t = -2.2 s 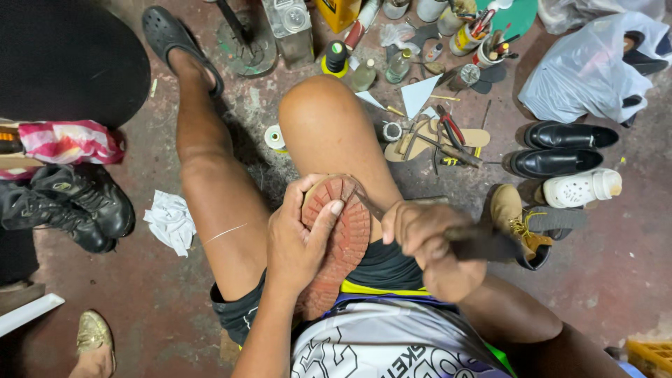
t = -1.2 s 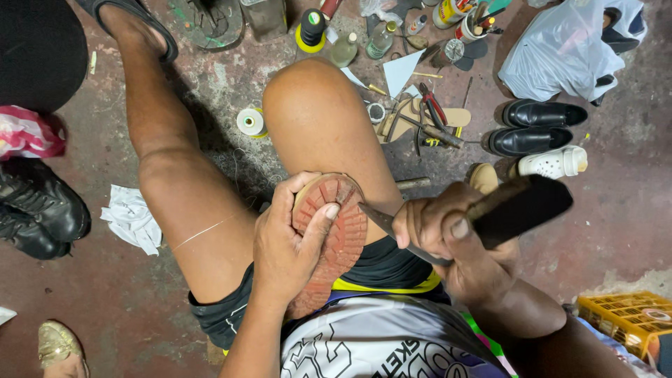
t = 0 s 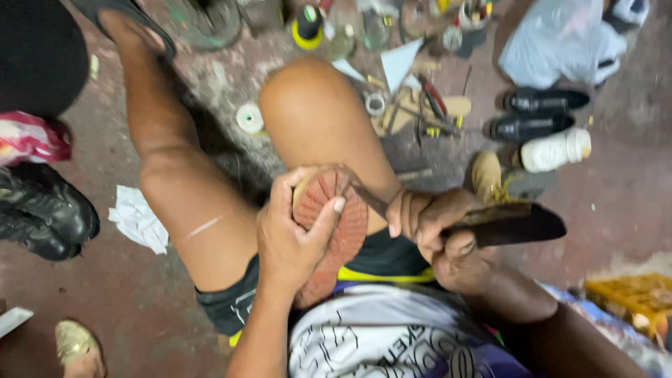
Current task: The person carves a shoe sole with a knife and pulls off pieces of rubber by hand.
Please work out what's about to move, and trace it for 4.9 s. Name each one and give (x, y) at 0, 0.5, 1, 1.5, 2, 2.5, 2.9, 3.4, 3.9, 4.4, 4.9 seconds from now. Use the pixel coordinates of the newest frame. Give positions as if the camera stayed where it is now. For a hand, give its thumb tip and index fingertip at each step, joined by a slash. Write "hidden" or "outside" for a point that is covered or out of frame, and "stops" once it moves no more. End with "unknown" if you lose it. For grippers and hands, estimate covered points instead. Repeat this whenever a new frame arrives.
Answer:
tan boot with red rubber sole: (328, 233) (329, 228) (329, 233) (326, 232) (327, 229) (328, 237) (330, 233) (333, 237) (333, 249) (320, 236) (314, 233)
large knife with dark handle: (454, 218) (414, 281) (394, 288) (372, 276) (347, 273) (362, 281) (515, 218) (484, 223) (474, 230) (456, 191) (498, 206)
left hand: (341, 201)/(314, 173) (340, 203)/(317, 178) (337, 203)/(311, 178) (337, 209)/(309, 179) (340, 209)/(310, 181) (342, 212)/(312, 182) (342, 209)/(316, 179) (347, 211)/(319, 179) (364, 230)/(335, 199) (332, 212)/(317, 189) (325, 209)/(317, 196)
right hand: (474, 265)/(438, 262) (391, 322)/(387, 292) (357, 331)/(366, 296) (334, 330)/(349, 295) (309, 320)/(331, 296) (356, 331)/(351, 315) (523, 235)/(465, 249) (490, 245)/(447, 247) (474, 248)/(497, 235) (487, 181)/(476, 175) (532, 212)/(473, 228)

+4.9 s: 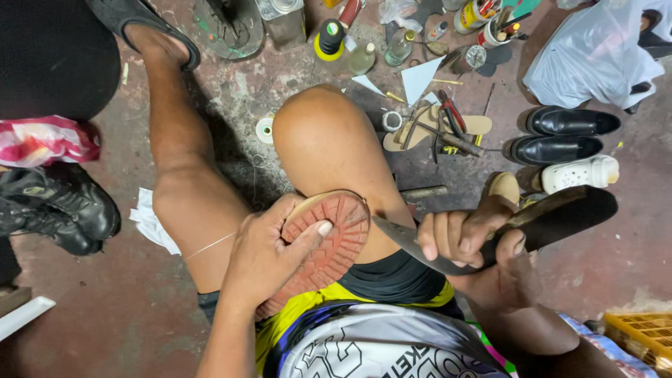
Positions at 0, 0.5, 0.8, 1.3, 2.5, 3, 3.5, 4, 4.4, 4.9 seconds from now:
large knife with dark handle: (496, 232) (481, 230) (478, 230) (467, 235) (485, 235) (454, 213) (458, 238) (471, 226) (453, 307) (394, 307)
right hand: (529, 241)/(471, 253) (501, 245)/(456, 247) (490, 244)/(449, 247) (468, 254)/(441, 267) (496, 243)/(457, 255) (445, 215)/(428, 232) (456, 256)/(425, 260) (480, 243)/(441, 255) (430, 359)/(419, 326) (354, 367)/(366, 326)

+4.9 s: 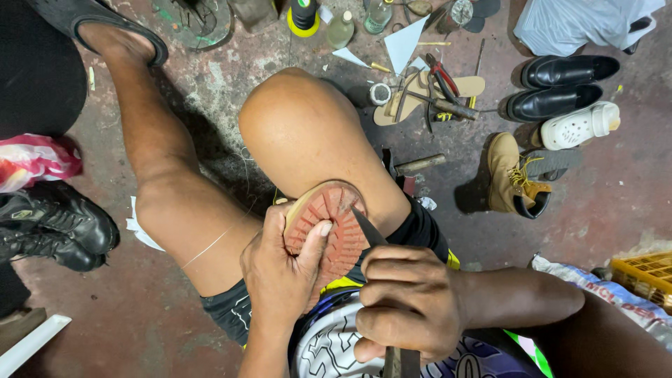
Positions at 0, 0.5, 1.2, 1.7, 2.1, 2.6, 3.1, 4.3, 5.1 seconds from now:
tan boot with red rubber sole: (320, 245) (319, 244) (318, 236) (315, 238) (319, 242) (322, 243) (323, 242) (296, 242) (305, 243)
large knife with dark handle: (395, 299) (374, 292) (358, 279) (359, 282) (448, 257) (487, 206) (474, 230) (469, 211) (468, 231)
left hand: (326, 221)/(304, 209) (326, 224)/(305, 208) (327, 223)/(303, 206) (325, 218)/(298, 202) (328, 221)/(304, 204) (335, 224)/(304, 203) (337, 223)/(307, 201) (318, 221)/(289, 199) (329, 224)/(294, 208)
right hand: (358, 363)/(367, 320) (340, 354)/(349, 314) (337, 352)/(335, 324) (345, 335)/(349, 316) (413, 299)/(404, 287) (495, 220)/(460, 227) (447, 245)/(429, 251) (467, 214)/(441, 231) (454, 242)/(433, 255)

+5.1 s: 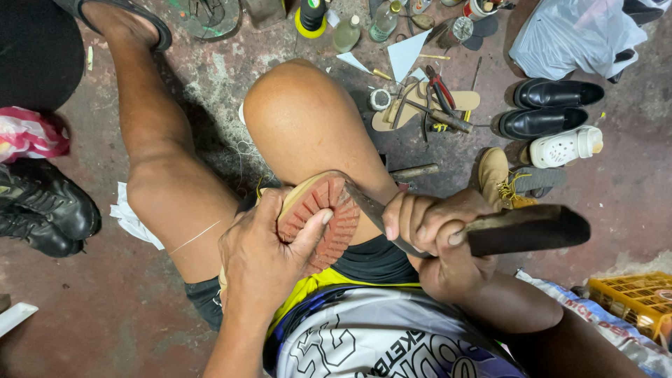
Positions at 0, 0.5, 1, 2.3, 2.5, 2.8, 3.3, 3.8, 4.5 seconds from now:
tan boot with red rubber sole: (302, 233) (301, 242) (302, 241) (296, 233) (277, 230) (280, 232) stops
large knife with dark handle: (465, 226) (452, 203) (471, 186) (409, 269) (526, 259) (497, 222) (460, 220) (445, 225) (421, 241)
left hand: (328, 216)/(294, 198) (329, 223)/(295, 204) (328, 224)/(297, 202) (325, 217)/(293, 192) (317, 211)/(292, 191) (309, 219)/(288, 204) (307, 223)/(281, 206) (309, 224)/(284, 207) (312, 221)/(289, 207)
right hand: (453, 233)/(430, 249) (442, 201)/(434, 222) (466, 187)/(455, 212) (386, 261)/(375, 268) (578, 290)/(485, 275) (535, 245)/(456, 251) (474, 244)/(446, 261) (446, 251)/(420, 261) (401, 254)/(395, 257)

